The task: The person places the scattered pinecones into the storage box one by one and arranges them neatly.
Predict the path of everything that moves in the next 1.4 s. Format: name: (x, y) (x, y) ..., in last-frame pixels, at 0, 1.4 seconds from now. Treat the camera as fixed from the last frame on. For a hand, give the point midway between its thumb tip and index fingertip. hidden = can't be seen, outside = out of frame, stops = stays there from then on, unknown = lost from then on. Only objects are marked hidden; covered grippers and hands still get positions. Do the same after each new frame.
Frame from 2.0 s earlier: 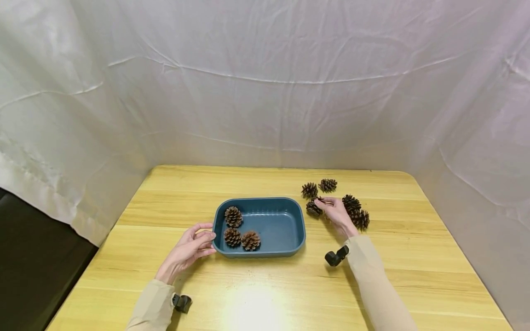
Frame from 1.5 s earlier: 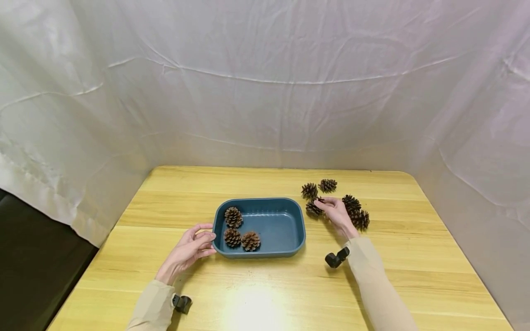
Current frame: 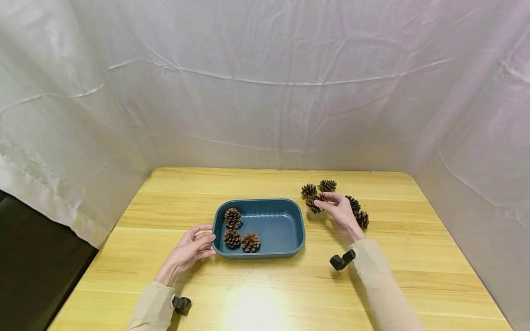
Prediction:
brown pinecone: (316, 203) (293, 200)
right hand: (320, 198) (299, 194)

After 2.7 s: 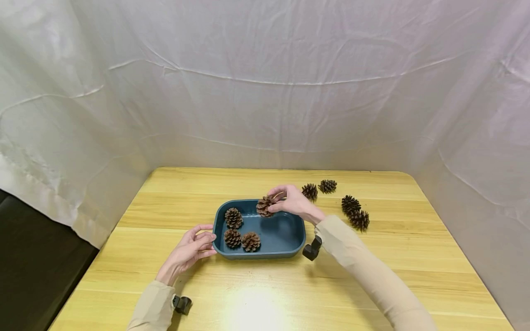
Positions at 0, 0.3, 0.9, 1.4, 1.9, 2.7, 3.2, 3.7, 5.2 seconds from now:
brown pinecone: hidden (261, 209) (255, 212) (252, 216) stops

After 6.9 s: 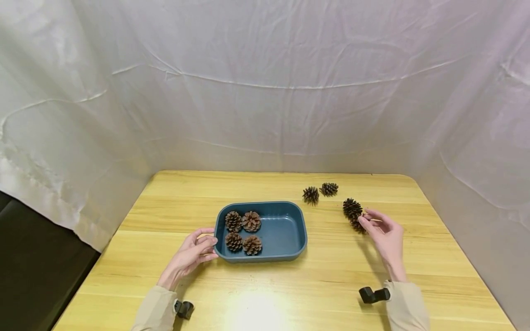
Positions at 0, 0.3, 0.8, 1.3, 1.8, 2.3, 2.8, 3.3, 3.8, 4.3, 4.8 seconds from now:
right hand: (363, 215) (372, 218) (372, 220) (367, 220) (364, 221) (362, 220) (362, 220) (364, 221) (364, 219) (361, 216) (351, 214)

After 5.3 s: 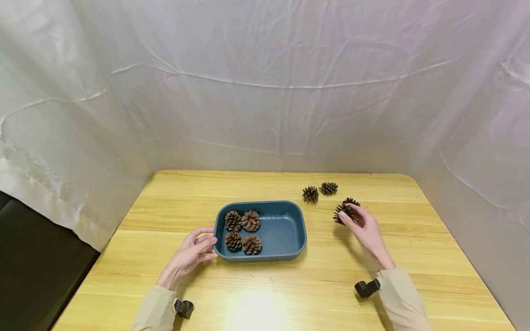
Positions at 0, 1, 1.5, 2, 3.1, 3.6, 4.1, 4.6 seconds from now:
brown pinecone: (344, 215) (320, 216) (309, 218) (298, 221) (284, 231) (281, 235) (277, 239) (275, 241)
right hand: (345, 209) (318, 209) (306, 213) (297, 217) (282, 228) (279, 233) (276, 237) (274, 238)

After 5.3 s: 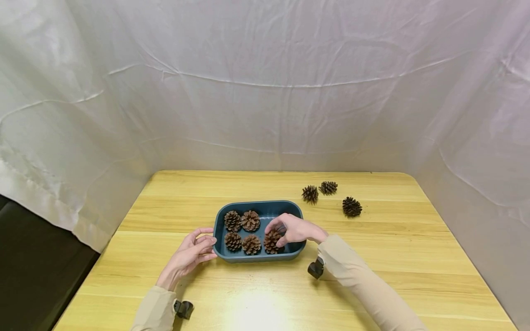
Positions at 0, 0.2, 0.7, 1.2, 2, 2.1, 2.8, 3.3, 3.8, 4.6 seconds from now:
right hand: (273, 240) (272, 241) (270, 239) (271, 240) (270, 239) (270, 239) (271, 232) (277, 223) (286, 215) (303, 200)

